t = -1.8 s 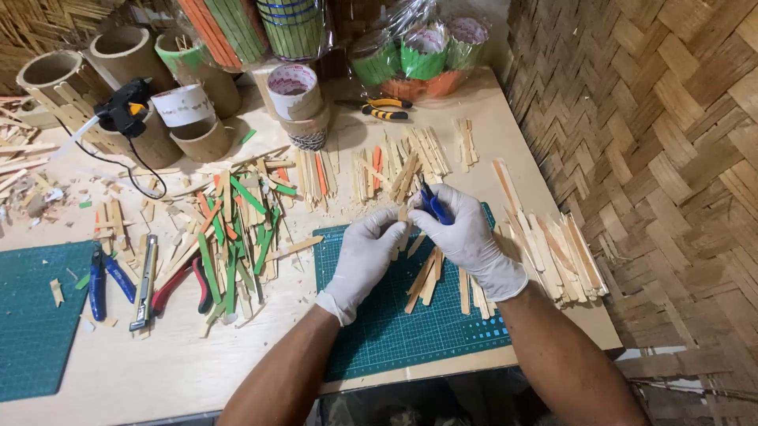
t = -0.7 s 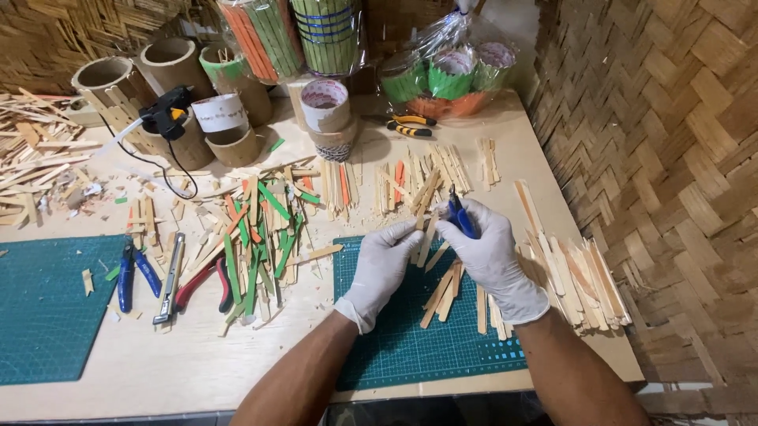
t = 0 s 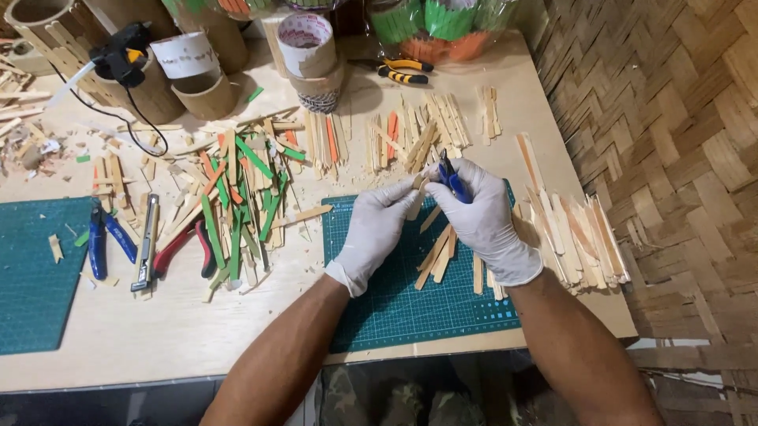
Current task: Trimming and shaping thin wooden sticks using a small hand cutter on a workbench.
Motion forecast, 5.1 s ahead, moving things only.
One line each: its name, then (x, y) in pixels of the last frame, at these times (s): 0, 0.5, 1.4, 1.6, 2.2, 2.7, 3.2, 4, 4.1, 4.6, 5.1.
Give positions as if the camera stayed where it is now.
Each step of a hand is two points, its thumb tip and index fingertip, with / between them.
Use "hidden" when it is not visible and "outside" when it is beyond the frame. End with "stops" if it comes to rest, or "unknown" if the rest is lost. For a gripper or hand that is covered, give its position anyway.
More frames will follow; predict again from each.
blue-handled hand cutter: (452, 179) (450, 179) (463, 172) (463, 174) (459, 177) (470, 166) (472, 167) (442, 183) stops
thin pale wooden stick: (418, 194) (422, 184) (429, 178) (430, 181) (428, 180) (430, 177) (432, 190) (404, 173) stops
left hand: (424, 191)/(426, 172) (422, 197)/(432, 178) (428, 196)/(435, 177) (431, 197)/(438, 177) (430, 200)/(437, 185) (426, 192)/(438, 202) (431, 197)/(433, 204) (399, 175)/(414, 169) (399, 170)/(414, 168) stops
right hand: (426, 182)/(430, 171) (426, 182)/(430, 172) (428, 176)/(439, 165) (430, 179)/(442, 167) (426, 178)/(438, 163) (433, 171)/(444, 159) (436, 177)/(447, 163) (421, 185)/(421, 164) (420, 185)/(419, 167) (419, 184)/(422, 161) (413, 191)/(417, 164)

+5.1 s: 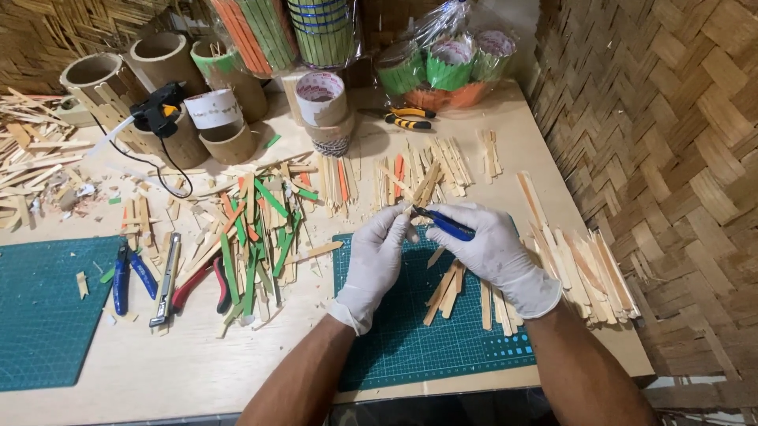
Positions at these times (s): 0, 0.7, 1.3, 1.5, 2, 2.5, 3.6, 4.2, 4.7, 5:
blue-handled hand cutter: (445, 224) (448, 226) (445, 223) (461, 213) (450, 213) (424, 231) (433, 235) (433, 234) (439, 234) (447, 219)
thin pale wooden stick: (409, 213) (410, 218) (408, 220) (407, 224) (394, 237) (388, 234) (380, 215) (378, 215) (384, 216) (387, 217)
left hand: (408, 213)/(418, 205) (410, 217)/(418, 216) (410, 217)/(420, 222) (402, 211)/(416, 218) (375, 198)/(387, 199) (355, 196)/(366, 194) (361, 196)/(371, 194) (357, 199)/(367, 198) (362, 200)/(371, 199) (365, 202)/(374, 199)
right hand: (420, 230)/(422, 206) (424, 239)/(431, 213) (428, 233)/(428, 210) (430, 220)/(434, 202) (421, 229)/(428, 221) (398, 253)/(408, 240) (407, 237)/(410, 229) (410, 234)/(412, 227) (414, 232)/(419, 226) (412, 234)/(425, 221)

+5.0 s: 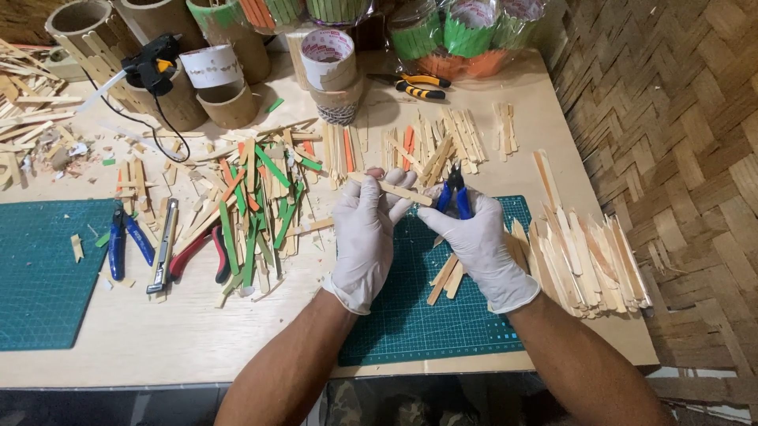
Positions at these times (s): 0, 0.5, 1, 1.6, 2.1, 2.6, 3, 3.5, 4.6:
blue-handled hand cutter: (455, 194) (479, 177) (465, 182) (462, 186) (437, 208) (435, 209) (435, 210) (432, 210) (478, 172)
thin pale wooden stick: (392, 189) (411, 182) (427, 197) (426, 208) (403, 177) (406, 178) (410, 177) (405, 179) (430, 191)
left hand: (369, 172)/(379, 169) (383, 169)/(394, 152) (419, 215)/(426, 197) (418, 219)/(425, 209) (398, 190)/(405, 177) (404, 192)/(409, 183) (407, 193)/(412, 183) (405, 192)/(410, 184) (422, 197)/(431, 208)
right hand: (417, 208)/(432, 195) (441, 189)/(449, 190) (436, 201)/(446, 203) (433, 206)/(441, 207) (414, 204)/(421, 205) (410, 206)/(419, 210) (411, 206)/(421, 215) (411, 205)/(423, 216) (438, 182)/(437, 183)

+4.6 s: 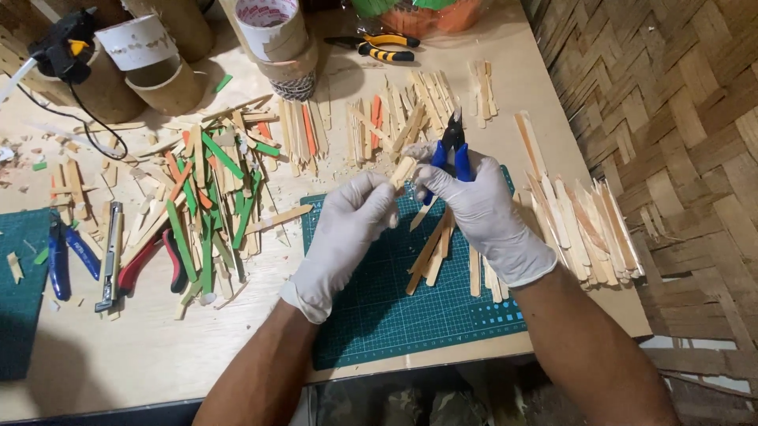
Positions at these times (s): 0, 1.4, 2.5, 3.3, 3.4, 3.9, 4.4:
blue-handled hand cutter: (454, 149) (455, 160) (412, 185) (409, 191) (408, 192) (401, 186) (404, 187)
thin pale wooden stick: (402, 175) (413, 189) (372, 157) (379, 159) stops
left hand: (393, 182)/(404, 194) (410, 202)/(417, 205) (369, 167)/(386, 168) (376, 173)/(388, 170) (375, 174)/(388, 172) (373, 174)/(385, 172) (375, 174)/(383, 169)
right hand: (409, 164)/(409, 165) (408, 167)/(418, 178) (392, 190)/(397, 187) (383, 191)/(396, 191) (385, 190)/(398, 193) (391, 183)/(396, 195) (390, 182)/(400, 194)

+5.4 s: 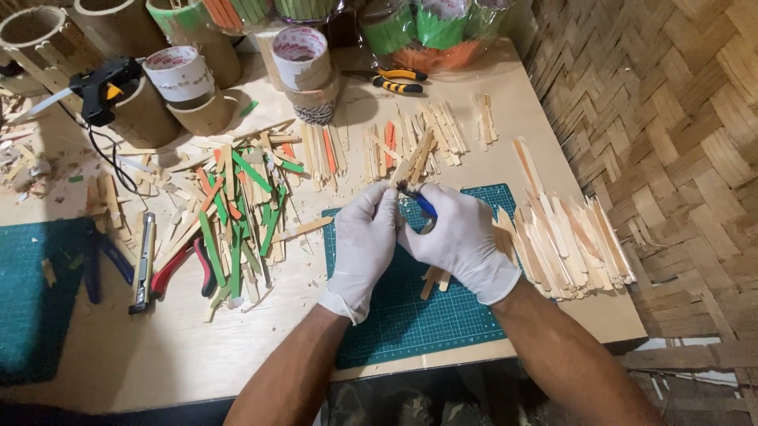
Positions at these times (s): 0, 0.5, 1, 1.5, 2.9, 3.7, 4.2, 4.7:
thin pale wooden stick: (399, 176) (402, 178) (404, 178) (407, 179) (403, 199) stops
left hand: (393, 186)/(405, 184) (397, 186)/(406, 180) (396, 189)/(406, 184) (399, 192)/(411, 186) (396, 209)/(400, 205) (397, 214)/(403, 213) stops
right hand: (402, 222)/(416, 199) (401, 219)/(410, 182) (396, 212)/(412, 171) (402, 197)/(428, 195) (437, 212)/(423, 194) (425, 217)/(433, 209) (417, 215)/(435, 202) (421, 208)/(437, 200)

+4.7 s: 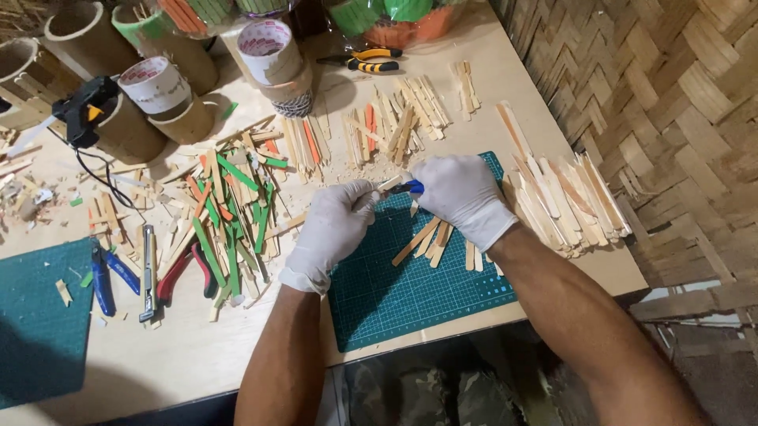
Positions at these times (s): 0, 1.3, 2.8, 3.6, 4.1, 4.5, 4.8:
blue-handled hand cutter: (410, 187) (438, 169) (471, 129) (467, 130) (470, 127) (441, 153) (410, 183)
thin pale wooden stick: (387, 185) (392, 174) (411, 168) (410, 169) (410, 169) (385, 145) (371, 155)
left hand: (377, 199)/(385, 199) (387, 186)/(396, 190) (390, 189)/(397, 187) (397, 193)/(401, 186) (393, 188)/(396, 187) (374, 176)/(380, 181) (371, 169)/(376, 173)
right hand: (409, 187)/(424, 177) (395, 181)/(396, 147) (425, 141)/(434, 147) (424, 147)/(432, 153) (427, 144)/(434, 157) (415, 161)/(424, 179) (403, 185)/(407, 176)

